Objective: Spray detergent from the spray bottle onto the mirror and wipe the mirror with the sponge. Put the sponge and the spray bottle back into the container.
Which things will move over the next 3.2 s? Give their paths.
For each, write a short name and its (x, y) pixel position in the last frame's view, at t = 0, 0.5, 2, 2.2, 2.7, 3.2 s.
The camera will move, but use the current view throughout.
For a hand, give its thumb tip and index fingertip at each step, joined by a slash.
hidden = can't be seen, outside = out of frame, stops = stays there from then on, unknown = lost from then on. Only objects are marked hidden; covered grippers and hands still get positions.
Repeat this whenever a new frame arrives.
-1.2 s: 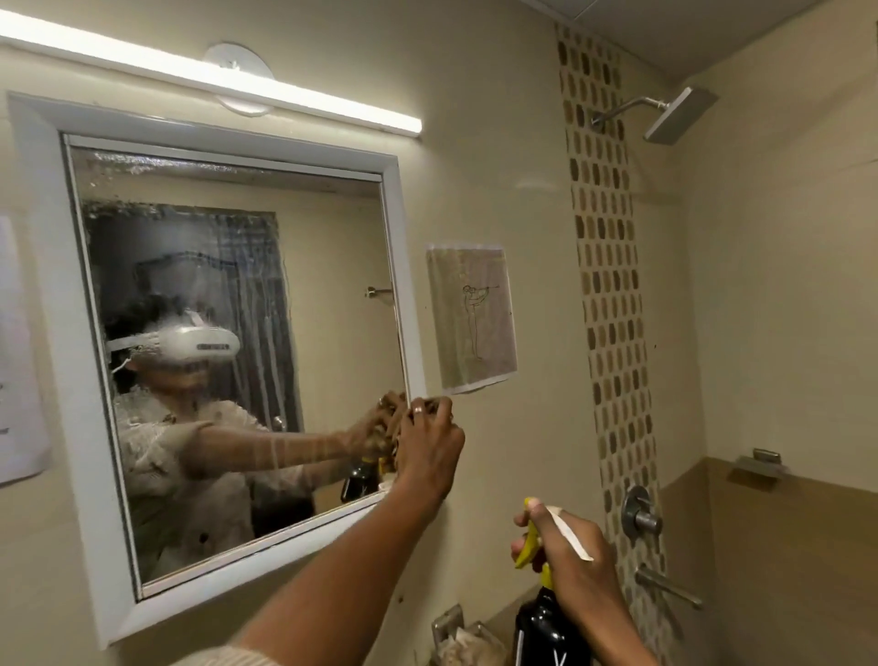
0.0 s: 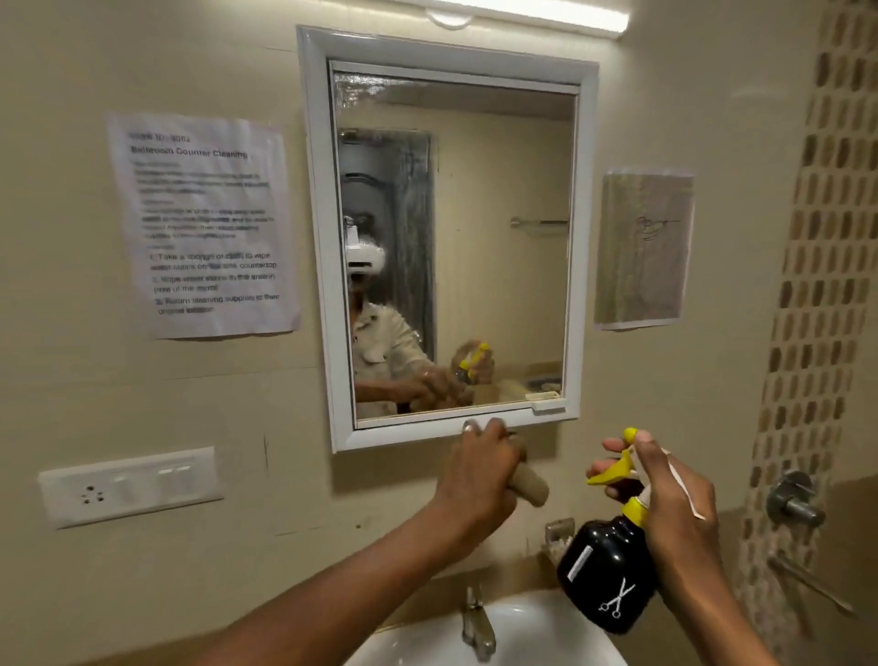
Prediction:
black spray bottle with yellow trigger: (613, 560) (703, 612) outside outside outside outside
beige sponge cloth: (523, 478) (479, 395) outside outside outside outside
left hand: (500, 488)/(514, 469) (486, 434)/(502, 423) outside outside outside outside
right hand: (641, 433)/(604, 453) (729, 470)/(676, 508) (91, 611)/(86, 640) outside outside outside

